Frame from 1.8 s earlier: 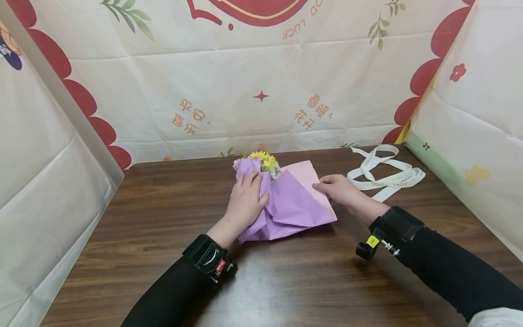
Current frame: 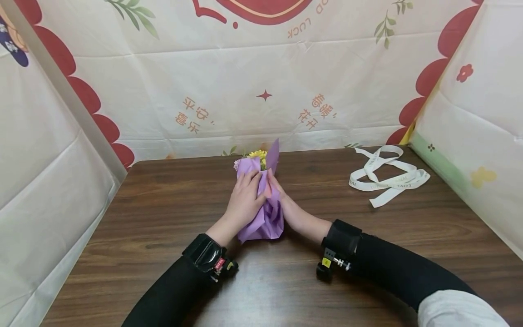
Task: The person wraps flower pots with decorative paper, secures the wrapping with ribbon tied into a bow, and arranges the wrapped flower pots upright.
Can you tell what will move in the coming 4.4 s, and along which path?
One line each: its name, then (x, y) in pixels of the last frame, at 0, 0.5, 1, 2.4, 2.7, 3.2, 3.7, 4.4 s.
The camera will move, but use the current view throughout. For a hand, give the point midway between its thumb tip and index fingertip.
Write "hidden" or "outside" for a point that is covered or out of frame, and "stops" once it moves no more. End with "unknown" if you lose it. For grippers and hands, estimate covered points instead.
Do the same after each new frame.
left hand: (271, 183) (260, 169) (263, 177) (257, 178) (249, 177) (261, 178) (265, 174) (267, 177)
right hand: (279, 181) (268, 189) (268, 188) (264, 180) (266, 181) (268, 181) (272, 175) (271, 178)

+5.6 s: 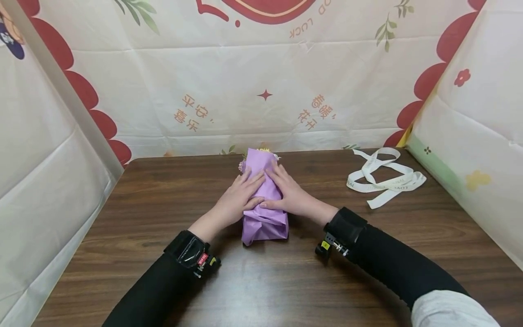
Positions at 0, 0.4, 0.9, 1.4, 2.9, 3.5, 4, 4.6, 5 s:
flower pot wrapped in purple paper: (263, 195) (264, 197) (263, 195) (262, 194) (262, 184) (259, 184) (262, 183) (265, 190) (266, 189)
left hand: (272, 188) (270, 193) (271, 192) (269, 191) (272, 188) (269, 197) (268, 190) (277, 204) (278, 203)
right hand: (272, 187) (273, 191) (274, 190) (274, 195) (267, 213) (271, 197) (274, 192) (280, 202) (280, 203)

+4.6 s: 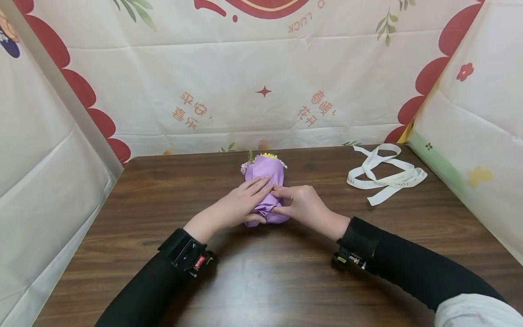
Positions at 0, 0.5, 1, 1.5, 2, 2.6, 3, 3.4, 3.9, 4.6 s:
white printed ribbon: (387, 173) (387, 173) (387, 173) (387, 173) (387, 173) (387, 173) (390, 169) (389, 168) (389, 168) (373, 180)
right hand: (280, 200) (280, 201) (299, 197) (300, 197) (324, 187) (351, 179) (359, 175) (361, 178) (361, 173) (362, 159)

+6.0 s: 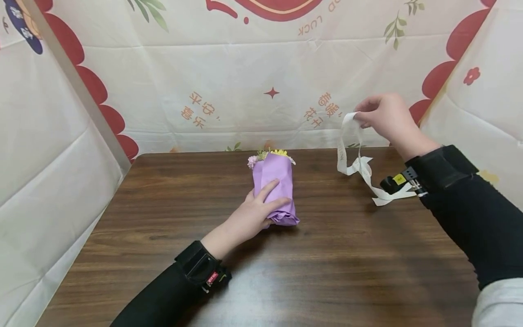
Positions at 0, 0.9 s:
flower pot wrapped in purple paper: (275, 187) (288, 192)
white printed ribbon: (360, 164) (317, 160)
left hand: (290, 211) (299, 218)
right hand: (361, 114) (320, 88)

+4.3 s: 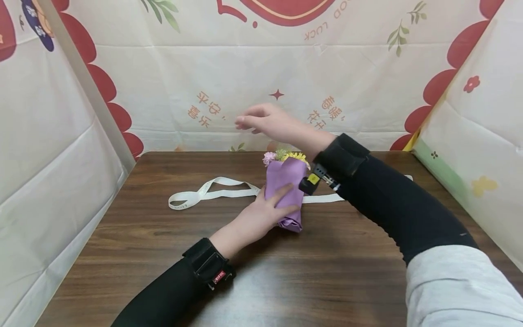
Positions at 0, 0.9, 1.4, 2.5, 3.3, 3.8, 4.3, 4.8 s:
white printed ribbon: (237, 191) (237, 191) (313, 195) (313, 186) (300, 155) (266, 171) (269, 171) (258, 182)
left hand: (299, 211) (301, 208) (303, 205) (297, 195) (298, 195) (295, 190) (292, 188) (291, 189)
right hand: (246, 121) (323, 194) (328, 196) (329, 180) (305, 147) (268, 134) (273, 152) (290, 177)

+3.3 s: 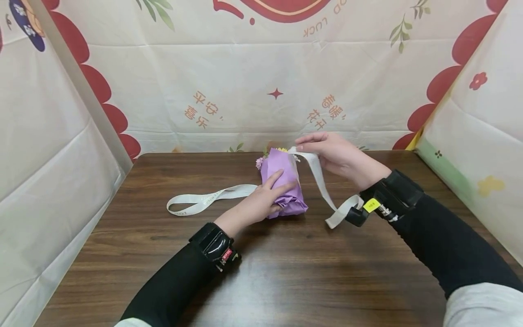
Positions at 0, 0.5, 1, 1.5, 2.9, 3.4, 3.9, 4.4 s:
white printed ribbon: (298, 157) (263, 174) (266, 175) (256, 185) (259, 186) (238, 190) (239, 193) (234, 193)
left hand: (298, 197) (295, 192) (291, 190) (291, 191) (269, 185) (235, 195) (231, 194) (216, 182)
right hand: (304, 148) (266, 136) (270, 154) (289, 179) (288, 193) stops

